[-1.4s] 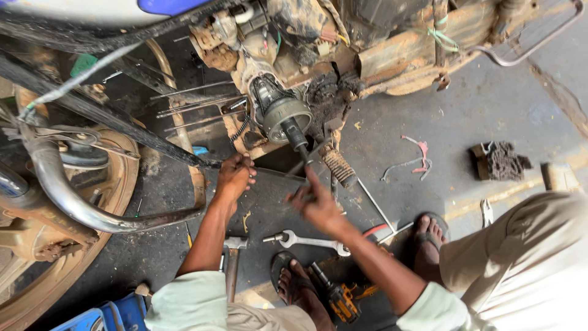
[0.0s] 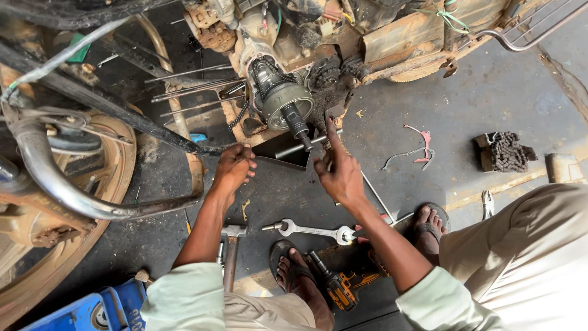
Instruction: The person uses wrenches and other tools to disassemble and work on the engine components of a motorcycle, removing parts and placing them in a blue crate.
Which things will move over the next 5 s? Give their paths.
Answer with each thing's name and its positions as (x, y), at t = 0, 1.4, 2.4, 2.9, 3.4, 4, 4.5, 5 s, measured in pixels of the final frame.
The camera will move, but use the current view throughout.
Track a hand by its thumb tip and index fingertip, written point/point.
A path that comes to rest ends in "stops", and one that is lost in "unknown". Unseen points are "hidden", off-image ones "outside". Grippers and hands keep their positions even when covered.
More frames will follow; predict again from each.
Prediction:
black flywheel puller with steel T-bar: (304, 140) (302, 141) (301, 140) (303, 144) (302, 140) (305, 142) (295, 139) (300, 151)
left hand: (249, 145)/(254, 158) (277, 146)/(277, 145) (289, 150)/(292, 146) (283, 135)/(283, 135) (248, 127)/(248, 136) (238, 133)/(240, 146) (259, 139)/(261, 147) (294, 151)/(293, 145)
right hand: (317, 168)/(333, 126) (318, 151)/(317, 138) (322, 146)/(322, 134) (295, 180)/(288, 155) (292, 187)/(288, 149) (305, 178)/(307, 136) (297, 177)/(315, 139) (303, 178)/(314, 154)

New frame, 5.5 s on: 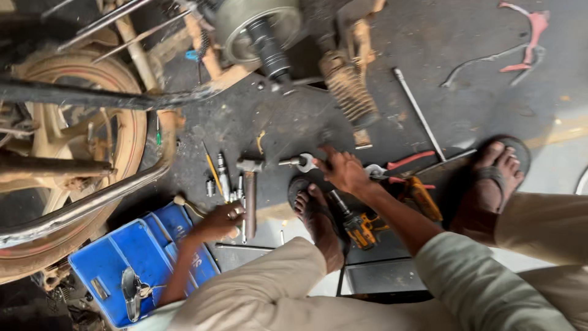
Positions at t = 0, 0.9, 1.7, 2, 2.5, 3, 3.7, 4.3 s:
black flywheel puller with steel T-bar: (277, 72) (277, 72) (266, 85) (268, 83) (276, 77) stops
steel hammer with rusty handle: (250, 191) (291, 203) (399, 143) (377, 136) (349, 134) (327, 131) (322, 127) (334, 133)
left hand: (246, 218)/(243, 213) (251, 217)/(258, 185) (290, 90)/(275, 82) (278, 91)/(261, 77) (265, 123)/(247, 106) (257, 202)/(256, 190) (257, 184)/(258, 180) (253, 191)/(257, 181)
right hand: (319, 169)/(323, 147) (312, 202)/(302, 206) (404, 208)/(411, 195) (376, 193)/(381, 183) (348, 189)/(356, 178) (318, 189)/(327, 179) (316, 180)/(323, 175) (327, 179)/(333, 174)

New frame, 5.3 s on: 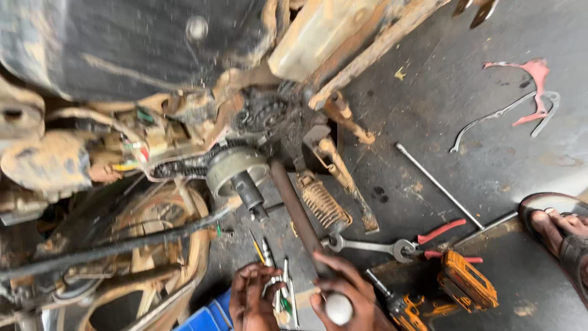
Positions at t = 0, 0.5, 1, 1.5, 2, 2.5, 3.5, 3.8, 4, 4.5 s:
steel hammer with rusty handle: (311, 242) (302, 233) (307, 244) (301, 233) (302, 241) (303, 238) outside outside outside (573, 93)
long steel T-handle socket wrench: (441, 188) (441, 188) (441, 188) (441, 188) (441, 188) (441, 188) (427, 194) (434, 206) (477, 273) (298, 253)
left hand: (253, 274)/(258, 267) (255, 271)/(259, 265) (257, 272)/(263, 267) (259, 272)/(265, 266) (246, 274)/(254, 268) (248, 282)/(250, 277) (451, 225)/(461, 214) (468, 239)/(484, 230) (478, 282)/(501, 262) (301, 244)/(302, 259)
right hand: (306, 286)/(314, 281) (300, 279)/(308, 271) (308, 294)/(314, 287) (301, 288)/(309, 280) (302, 296)/(311, 287) (300, 285)/(306, 278) outside/(578, 182) outside (569, 147)/(571, 120) (560, 118)/(554, 119)

